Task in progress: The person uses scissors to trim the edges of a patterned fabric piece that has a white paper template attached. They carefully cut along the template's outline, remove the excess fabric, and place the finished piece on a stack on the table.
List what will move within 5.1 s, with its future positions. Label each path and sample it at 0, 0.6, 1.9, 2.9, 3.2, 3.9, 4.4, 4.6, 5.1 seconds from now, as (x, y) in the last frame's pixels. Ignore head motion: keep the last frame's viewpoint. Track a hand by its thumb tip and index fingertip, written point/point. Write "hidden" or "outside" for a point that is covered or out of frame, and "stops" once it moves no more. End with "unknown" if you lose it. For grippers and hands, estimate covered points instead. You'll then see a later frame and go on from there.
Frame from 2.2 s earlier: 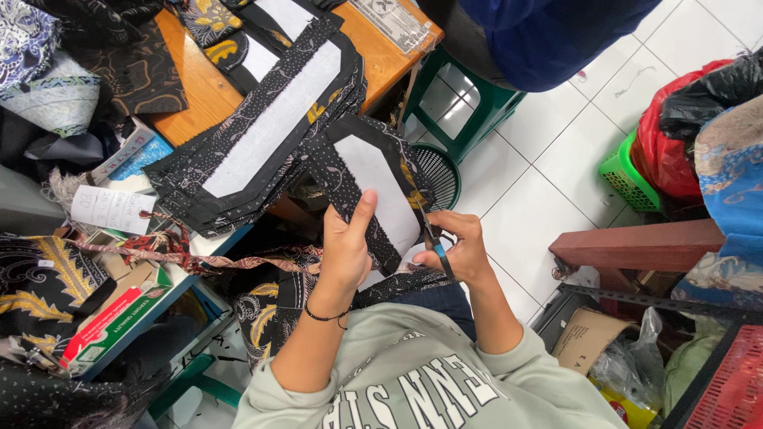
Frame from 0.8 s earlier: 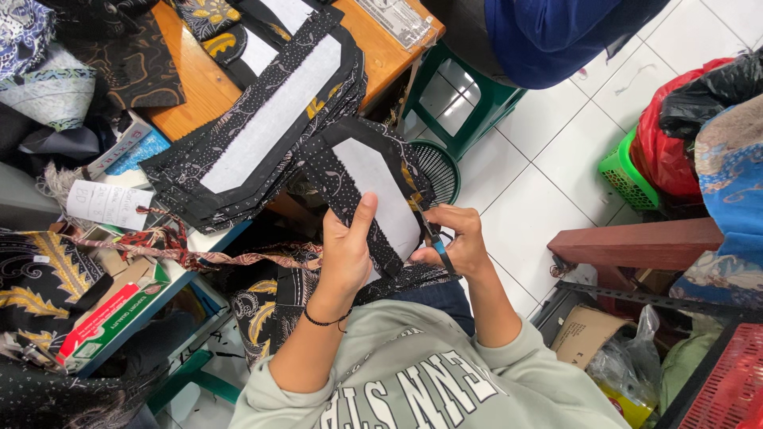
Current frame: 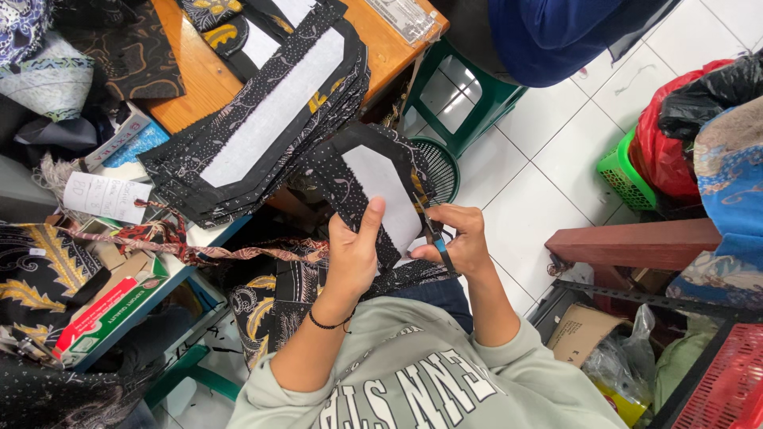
black patterned fabric piece with white template: (381, 200) (383, 202) (390, 208) (397, 211) (398, 211) (392, 222) (390, 226) stops
left hand: (376, 202)/(387, 196) (379, 207)/(391, 219) (383, 207)/(396, 207) (394, 217)/(403, 232) (397, 219)/(407, 221) (387, 209)/(403, 197) (384, 218)/(399, 203) stops
right hand: (411, 257)/(426, 221) (407, 253)/(426, 217) (404, 243)/(418, 212) (404, 240)/(420, 210) (406, 240)/(422, 212) (430, 260)/(429, 231) (432, 266)/(424, 235) (430, 262)/(420, 228) (425, 259)/(420, 228)

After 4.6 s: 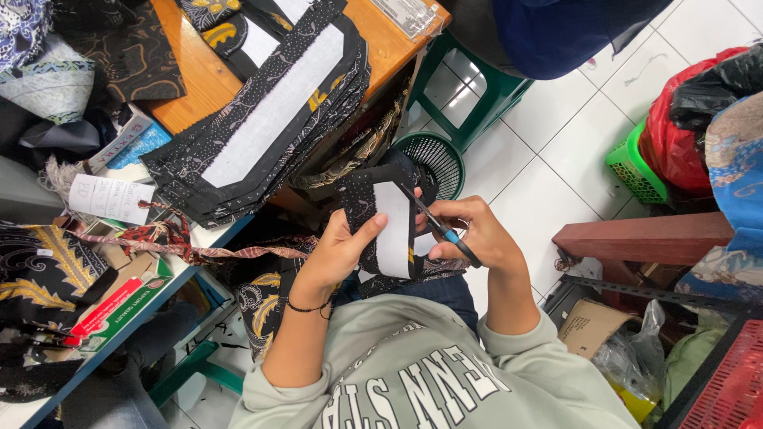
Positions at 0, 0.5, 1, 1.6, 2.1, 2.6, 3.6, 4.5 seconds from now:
blue-handled scissors: (442, 230) (438, 230) (438, 229) (439, 227) (438, 228) (437, 226) (486, 186) (407, 241)
black patterned fabric piece with white template: (390, 225) (388, 227) (388, 227) (389, 228) (390, 226) (391, 228) (415, 233) (297, 220)
left hand: (383, 219)/(398, 203) (382, 220)/(398, 205) (382, 220)/(396, 206) (384, 222)/(401, 208) (383, 221)/(399, 211) (386, 224)/(400, 215) (405, 241)/(407, 228) (314, 206)/(333, 172)
right hand: (429, 259)/(420, 225) (425, 256)/(419, 225) (424, 256)/(421, 226) (422, 254)/(421, 228) (419, 251)/(422, 228) (418, 249)/(420, 223) (446, 200)/(460, 174) (387, 263)/(389, 234)

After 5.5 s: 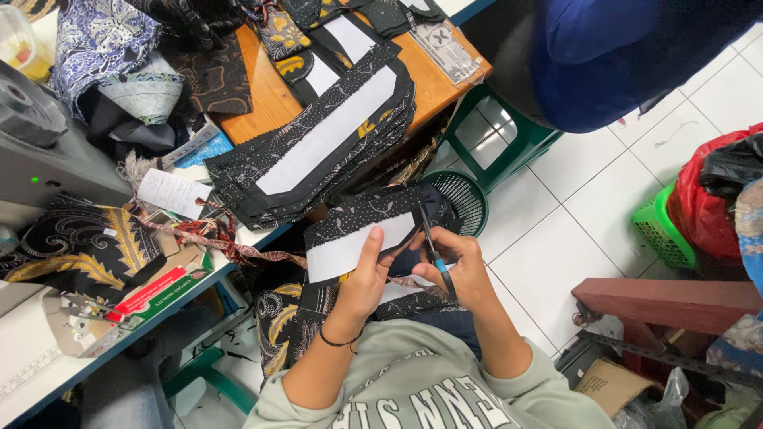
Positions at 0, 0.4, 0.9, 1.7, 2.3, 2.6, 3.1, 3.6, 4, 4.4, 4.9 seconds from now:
blue-handled scissors: (435, 254) (434, 253) (436, 252) (442, 247) (535, 235) (563, 294) (517, 302) (480, 271) (464, 295) (492, 286) (452, 281)
black patterned fabric piece with white template: (360, 238) (360, 237) (364, 243) (370, 244) (432, 219) (413, 176) (451, 280) (428, 295) stops
black patterned fabric piece with white template: (327, 132) (327, 132) (327, 132) (327, 132) (327, 132) (327, 132) (327, 132) (327, 132) (327, 132) (327, 132) (352, 123)
left hand: (374, 231)/(400, 222) (373, 231)/(400, 224) (383, 234)/(402, 215) (389, 237)/(406, 221) (410, 208)/(418, 187) (406, 167)/(408, 149) (465, 273)/(465, 259) (367, 142)/(363, 134) (409, 302)/(402, 295) (390, 239)/(390, 230) (339, 134)/(322, 111)
right hand: (410, 270)/(417, 251) (409, 268)/(417, 250) (412, 266)/(419, 245) (415, 258)/(423, 239) (491, 242)/(507, 223) (531, 303)/(534, 273) (498, 320)/(488, 291) (467, 285)/(454, 267) (493, 296)/(449, 323) (492, 310)/(458, 289) (447, 297)/(424, 282)

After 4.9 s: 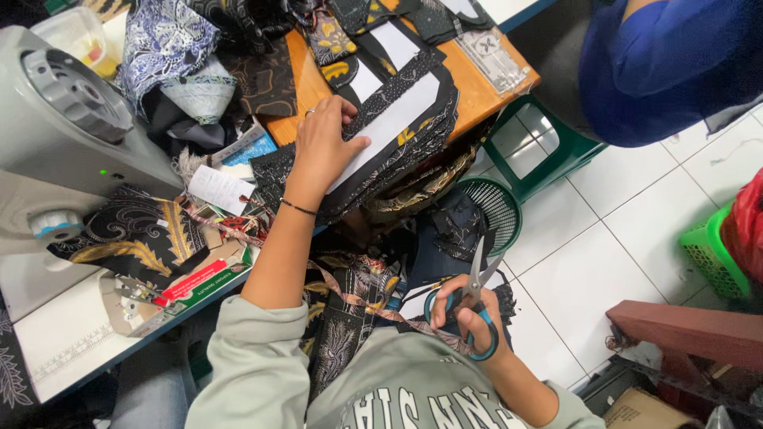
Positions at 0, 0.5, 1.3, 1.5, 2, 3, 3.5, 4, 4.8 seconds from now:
blue-handled scissors: (471, 298) (487, 290) (504, 286) (506, 273) (538, 258) (525, 252) (479, 260) (524, 225) (536, 226)
black patterned fabric piece with white template: (379, 131) (428, 149) (421, 211) (423, 221) (411, 204) (402, 210) (445, 200) (476, 222) (470, 218)
left hand: (366, 141)/(351, 116) (402, 180)/(399, 165) (386, 194)/(399, 172) (392, 201)/(396, 175) (392, 206)/(377, 183) (335, 218)/(366, 208) (429, 245)/(441, 212) (449, 266)/(461, 233) (422, 259)/(416, 205)
right hand: (465, 313)/(442, 295) (474, 304)/(457, 279) (465, 290)/(487, 251) (465, 271)/(486, 249) (495, 257)/(516, 236) (485, 255)/(503, 229) (443, 249)/(479, 222) (488, 215)/(509, 197) (499, 216)/(525, 201)

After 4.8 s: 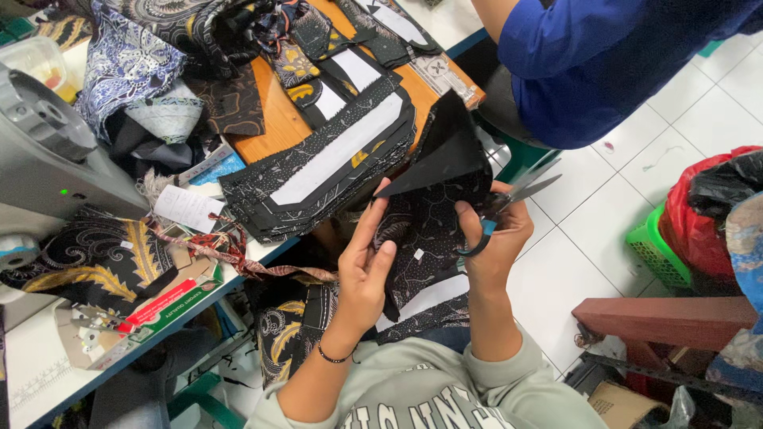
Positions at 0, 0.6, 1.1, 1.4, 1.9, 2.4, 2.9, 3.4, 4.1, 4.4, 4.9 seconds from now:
blue-handled scissors: (494, 209) (485, 210) (466, 220) (453, 227) (455, 222) (480, 237) (435, 274) (435, 269) stops
black patterned fabric piece with white template: (432, 191) (418, 207) (402, 184) (355, 202) (357, 214) (361, 208) (341, 217) (341, 221) (341, 222) (342, 224) (347, 227)
left hand: (395, 244)/(386, 195) (391, 241)/(376, 196) (394, 242)/(393, 206) (340, 216)/(322, 187) (334, 226)/(345, 200) (363, 224)/(390, 205) (350, 231)/(389, 214) (353, 234)/(392, 216) (354, 236)/(394, 222) (355, 237)/(392, 219) (361, 240)/(400, 224)
right hand: (460, 203)/(482, 188) (450, 204)/(472, 189) (434, 222)/(447, 196) (423, 233)/(434, 204) (420, 229)/(434, 206) (449, 247)/(452, 215) (408, 292)/(409, 256) (410, 280)/(414, 256) (406, 279)/(416, 259) (406, 280)/(417, 258) (411, 279)/(422, 255)

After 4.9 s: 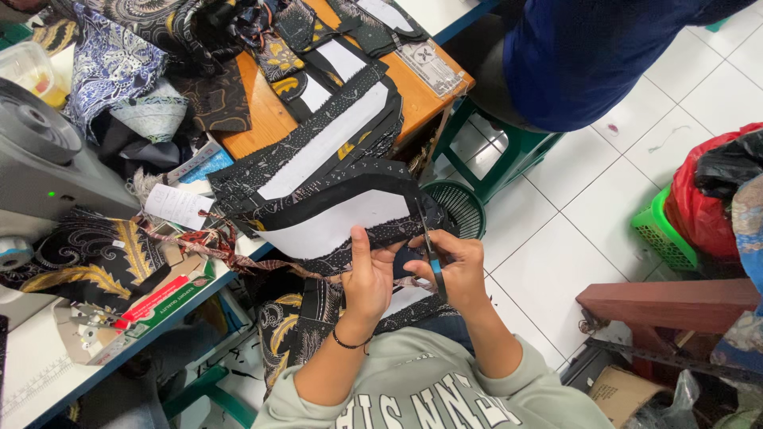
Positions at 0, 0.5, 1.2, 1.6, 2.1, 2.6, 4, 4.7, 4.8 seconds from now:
black patterned fabric piece with white template: (339, 219) (350, 225) (346, 226) (347, 227) (350, 228) (354, 231) (340, 230) stops
left hand: (353, 232)/(392, 215) (362, 237)/(396, 228) (354, 236)/(398, 224) (357, 237)/(399, 222) (360, 239)/(394, 228) (365, 243)/(400, 236) (352, 238)/(382, 222) (358, 242)/(392, 232) (360, 243)/(394, 235)

